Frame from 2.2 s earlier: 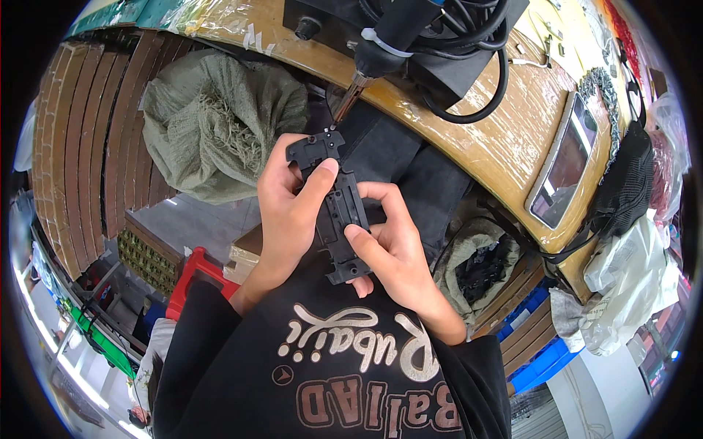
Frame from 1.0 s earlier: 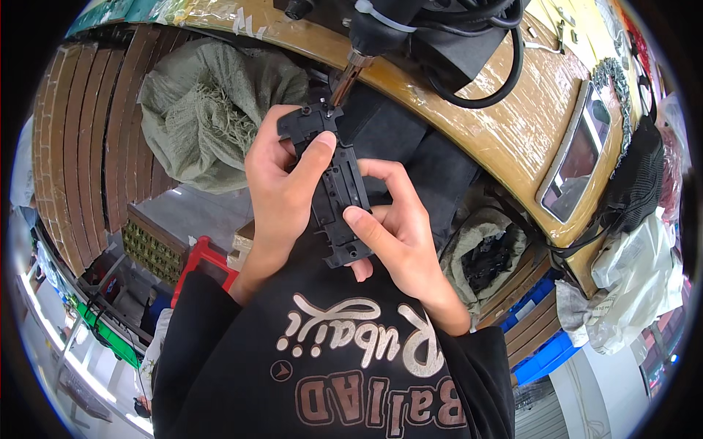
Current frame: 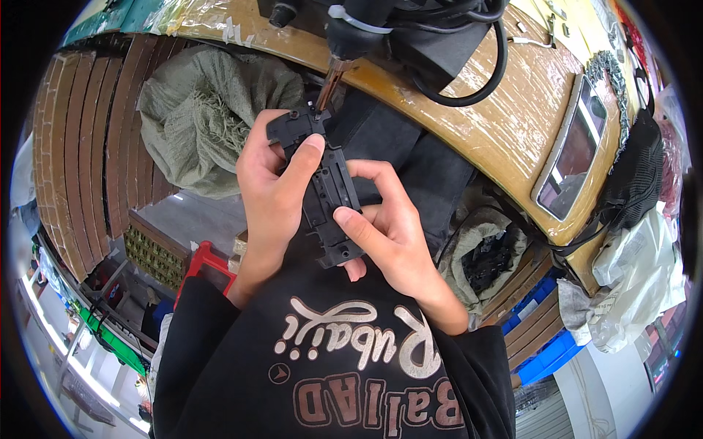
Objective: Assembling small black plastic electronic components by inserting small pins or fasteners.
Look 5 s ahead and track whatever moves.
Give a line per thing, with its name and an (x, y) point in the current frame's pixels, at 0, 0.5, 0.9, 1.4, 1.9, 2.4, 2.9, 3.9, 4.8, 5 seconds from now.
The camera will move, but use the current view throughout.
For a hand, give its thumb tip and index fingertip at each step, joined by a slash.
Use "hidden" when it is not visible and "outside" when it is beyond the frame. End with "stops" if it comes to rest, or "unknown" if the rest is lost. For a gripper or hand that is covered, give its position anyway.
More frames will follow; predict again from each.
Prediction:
black plastic chassis: (322, 187) (364, 182) (485, 282) (482, 268) hidden hidden hidden hidden hidden hidden
small silver metal pin: hidden hidden hidden hidden hidden hidden hidden (607, 86) (613, 144) (613, 158)
left hand: (317, 137)/(305, 124) (342, 162)/(343, 145) (340, 131)/(338, 129) (328, 118)/(324, 117) (159, 92)/(167, 99) unknown
right hand: (340, 213)/(343, 178) (382, 215)/(389, 200) (488, 288)/(494, 279) (478, 268)/(478, 269) (557, 286)/(561, 286) (622, 123)/(630, 102) (606, 82)/(611, 80) (606, 87)/(609, 80) (618, 99)/(616, 101) (633, 133)/(626, 132)

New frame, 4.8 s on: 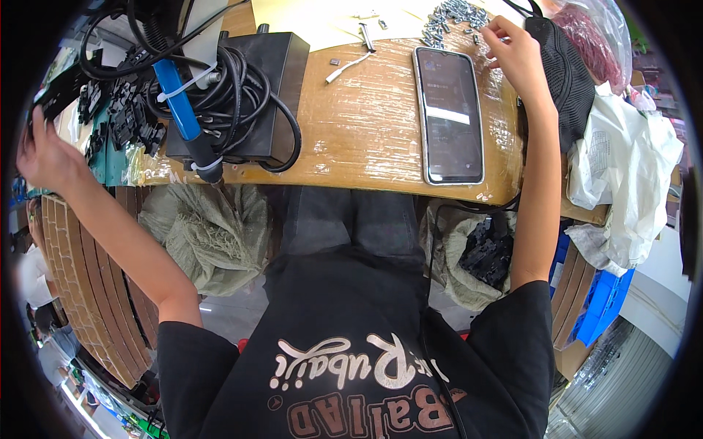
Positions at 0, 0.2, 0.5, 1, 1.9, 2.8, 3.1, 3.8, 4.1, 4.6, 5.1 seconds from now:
black plastic chassis: (53, 152) (44, 168) (303, 287) (392, 321) (405, 273) (390, 283) (366, 303) (287, 270) (280, 260) (273, 258) (274, 256)
small silver metal pin: (500, 77) (506, 90) (515, 112) (503, 148) (465, 233) (422, 258) (396, 274) (267, 224) (254, 211) (249, 207) (249, 206)
right hand: (483, 33)/(487, 36) (507, 50)/(506, 55) (524, 115)/(519, 116) (506, 149)/(512, 152) (469, 237)/(478, 228) (429, 262)/(435, 250) (404, 275)/(400, 266) (302, 270)/(300, 252) (288, 269)/(289, 263) (285, 262)/(283, 255) (286, 263)/(285, 253)

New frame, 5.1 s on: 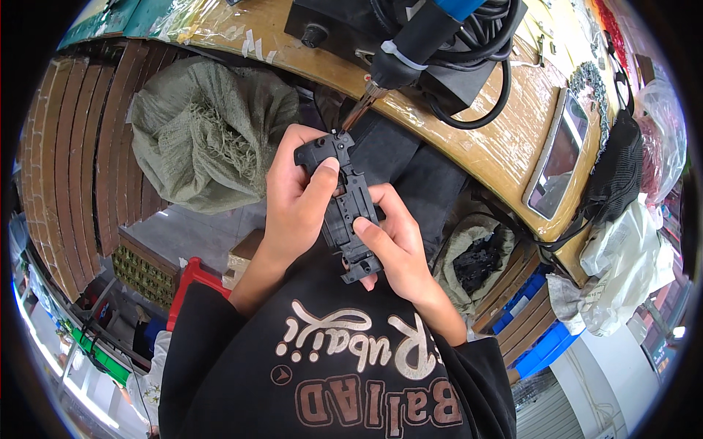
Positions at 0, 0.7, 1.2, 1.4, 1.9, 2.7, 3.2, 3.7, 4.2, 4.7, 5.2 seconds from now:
black plastic chassis: (345, 206) (340, 200) (343, 191) (365, 203) (501, 275) hidden hidden hidden hidden hidden hidden
black plastic chassis: hidden hidden hidden hidden hidden hidden hidden (105, 294) (448, 355) (451, 308) (460, 245)
small silver metal pin: hidden hidden hidden hidden hidden hidden hidden hidden hidden (576, 127) (546, 187)
right hand: (357, 220)/(352, 205) (355, 216)/(348, 199) (353, 205)/(348, 193) (388, 216)/(385, 205) (507, 280)/(511, 274) (533, 271)/(532, 267) (595, 121)/(598, 119) (586, 103)/(587, 112) (579, 112)/(588, 123) (582, 112)/(582, 114) (578, 218)/(576, 203)

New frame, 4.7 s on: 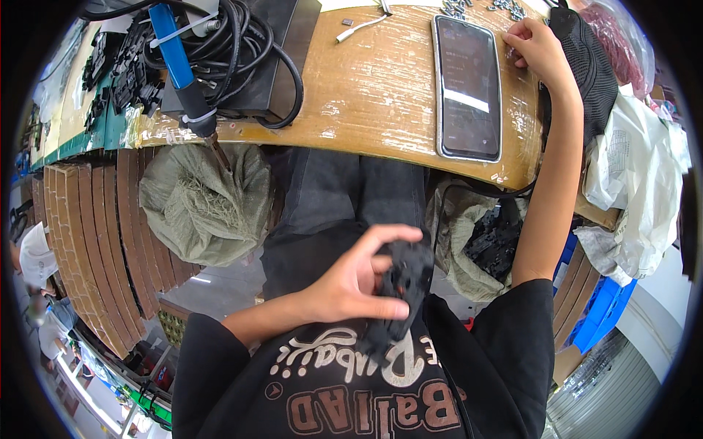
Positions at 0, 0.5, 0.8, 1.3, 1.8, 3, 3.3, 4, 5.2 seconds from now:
black plastic chassis: (398, 294) (380, 225) (364, 229) (361, 243) (377, 261) (379, 252) (379, 244) (378, 250) (272, 226)
small silver metal pin: (510, 53) (477, 127) (431, 212) (417, 202) (405, 223) (406, 227) (404, 224) (403, 228) (246, 171)
left hand: (406, 314)/(414, 233) (387, 240)/(371, 191) (390, 242)/(393, 191) (369, 248)/(415, 226) (386, 268)/(420, 248) (384, 265)/(397, 246) (399, 245)/(399, 238) (398, 256)/(397, 248) (261, 197)/(256, 191)
right hand: (504, 33)/(508, 36) (517, 138)/(506, 122) (429, 219)/(432, 202) (427, 216)/(421, 193) (426, 222)/(416, 212) (422, 229)/(439, 219) (421, 225)/(438, 215) (423, 229)/(429, 216) (282, 241)/(281, 215)

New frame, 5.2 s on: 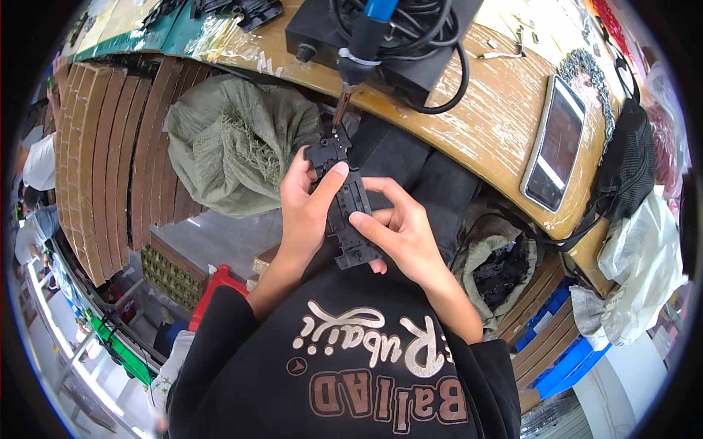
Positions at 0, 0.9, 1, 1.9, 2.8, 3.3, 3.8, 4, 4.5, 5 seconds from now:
black plastic chassis: (345, 200) (341, 191) (340, 190) (512, 262) hidden hidden hidden hidden hidden hidden
black plastic chassis: hidden hidden hidden hidden (166, 4) (164, 8) (147, 96) (191, 142) (379, 206) (405, 216)
left hand: (342, 166)/(337, 158) (341, 157)/(336, 146) (339, 156)/(335, 144) (342, 170)/(344, 161) (206, 13)/outside (175, 12)/(167, 6) (156, 93)/(147, 74) (204, 145)/(195, 117) (376, 221)/(376, 207) (400, 230)/(401, 222)
right hand: (355, 219)/(355, 191) (351, 208)/(355, 180) (350, 207)/(354, 179) (483, 270)/(487, 263) (565, 192)/(582, 165) (560, 193)/(569, 166) (586, 142)/(591, 121) (595, 89)/(597, 79) (580, 85)/(583, 87) (573, 189)/(584, 194)

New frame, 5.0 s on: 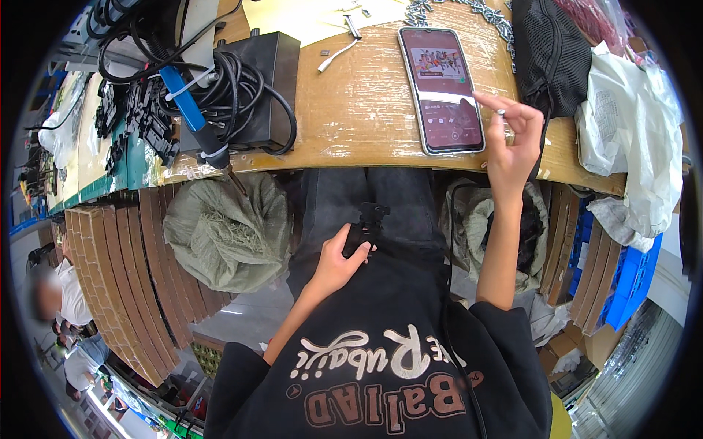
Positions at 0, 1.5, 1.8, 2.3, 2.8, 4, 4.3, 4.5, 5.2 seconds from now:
black plastic chassis: (364, 230) (368, 251) (373, 253) (360, 253) (374, 257) (371, 297) (372, 297) (373, 295) (376, 264)
small silver metal pin: (501, 112) (407, 225) (489, 117) (468, 212) (401, 231) (392, 270) (394, 276) (391, 271) (398, 239)
left hand: (368, 244)/(367, 237) (383, 271)/(376, 235) (387, 271)/(385, 243) (373, 261)/(382, 222) (370, 254)/(401, 249) (382, 278)/(392, 303) (384, 284)/(384, 312) (384, 283)/(380, 308) (377, 262)/(382, 282)
right hand: (493, 114)/(506, 111) (412, 230)/(414, 220) (494, 121)/(494, 114) (463, 218)/(467, 204) (404, 243)/(407, 226) (408, 273)/(398, 265) (407, 278)/(399, 271) (405, 269)/(399, 261) (410, 240)/(410, 226)

